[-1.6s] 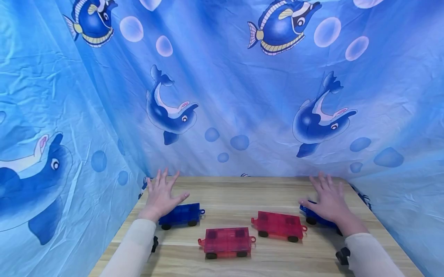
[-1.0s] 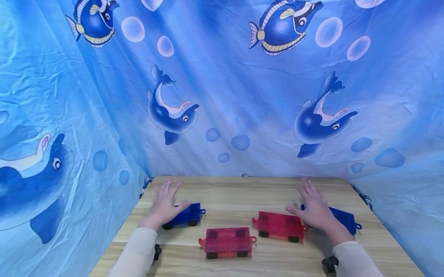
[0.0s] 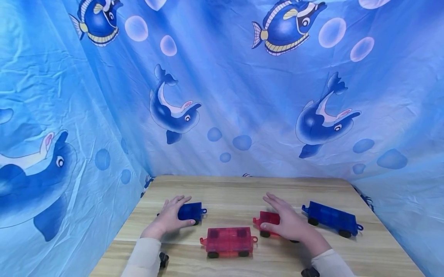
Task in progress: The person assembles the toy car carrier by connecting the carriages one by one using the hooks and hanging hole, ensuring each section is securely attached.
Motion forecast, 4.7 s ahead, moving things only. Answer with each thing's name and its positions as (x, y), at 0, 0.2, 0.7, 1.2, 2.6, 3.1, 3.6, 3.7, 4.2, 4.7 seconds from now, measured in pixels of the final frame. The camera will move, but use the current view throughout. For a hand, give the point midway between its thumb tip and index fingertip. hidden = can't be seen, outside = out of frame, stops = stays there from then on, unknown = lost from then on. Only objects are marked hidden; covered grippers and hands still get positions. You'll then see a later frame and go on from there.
red toy carriage: (230, 241) (230, 241) (230, 241) (230, 241) (228, 238) (226, 232) (225, 227) (224, 226) (224, 224) (224, 221)
left hand: (188, 211) (189, 212) (188, 214) (187, 215) (182, 216) (180, 213) stops
right hand: (259, 212) (254, 213) (240, 219) (227, 233) (226, 243) (225, 235) (224, 229) (223, 228) (222, 227) (223, 225)

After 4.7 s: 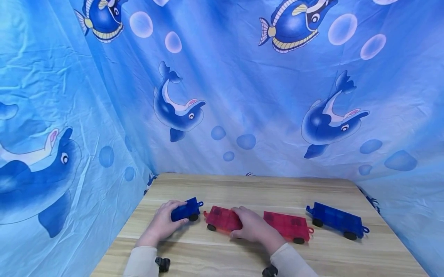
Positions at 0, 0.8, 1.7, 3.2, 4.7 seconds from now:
blue toy carriage: (182, 212) (183, 214) (183, 215) (180, 219) (174, 218)
left hand: (182, 213) (184, 217) (184, 218) (182, 221) (175, 220)
right hand: (226, 224) (226, 224) (226, 224) (226, 225) (275, 224)

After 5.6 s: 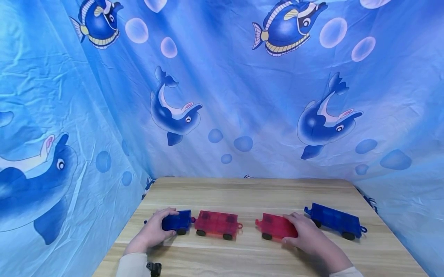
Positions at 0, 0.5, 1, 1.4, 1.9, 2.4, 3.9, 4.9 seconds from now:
red toy carriage: (283, 229) (283, 228) (282, 227) (281, 227) (281, 227) (280, 228) (279, 231) (276, 235)
left hand: (172, 225) (180, 217) (199, 214) (215, 215) (228, 217) (230, 225) stops
right hand: (278, 232) (278, 231) (277, 231) (276, 230) (276, 230) (275, 231) (274, 234) (271, 238)

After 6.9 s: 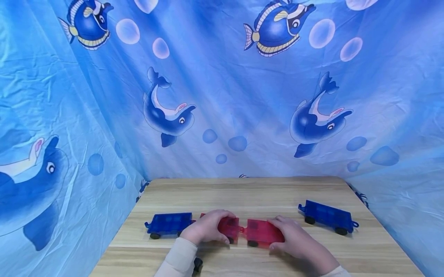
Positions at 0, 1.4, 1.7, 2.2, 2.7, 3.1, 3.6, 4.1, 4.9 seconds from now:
red toy carriage: (219, 227) (209, 226) (208, 225) stops
red toy carriage: (268, 233) (256, 231) stops
blue toy carriage: (328, 216) (328, 215) (328, 215) (327, 216) (326, 217) (324, 219) (322, 221) (321, 221) (314, 226)
left hand: (230, 233) (220, 231) (218, 230) (217, 231) (217, 227) (222, 219) (235, 214) (247, 217) (257, 233)
right hand: (264, 236) (315, 214) (324, 216) (328, 219) (326, 220) (325, 221) (322, 223) (320, 224) (312, 229)

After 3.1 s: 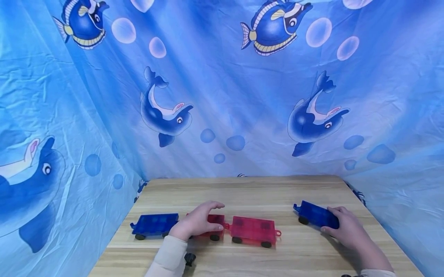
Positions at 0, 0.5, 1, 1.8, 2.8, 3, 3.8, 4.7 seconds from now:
blue toy carriage: (322, 218) (319, 219) (318, 220) (312, 224) (310, 228) (309, 230) (308, 232) (307, 232)
left hand: (220, 219) (233, 214) (245, 216) (255, 232) stops
right hand: (322, 220) (320, 221) (318, 222) (310, 227) (308, 232) (308, 234) (306, 237) (305, 236)

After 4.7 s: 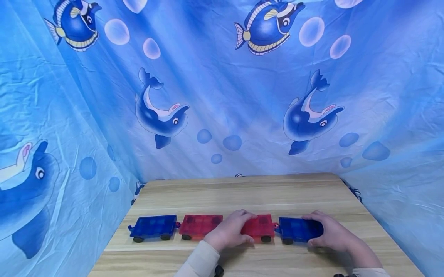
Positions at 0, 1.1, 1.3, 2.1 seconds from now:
left hand: (253, 231) (251, 232) (250, 232) (220, 229)

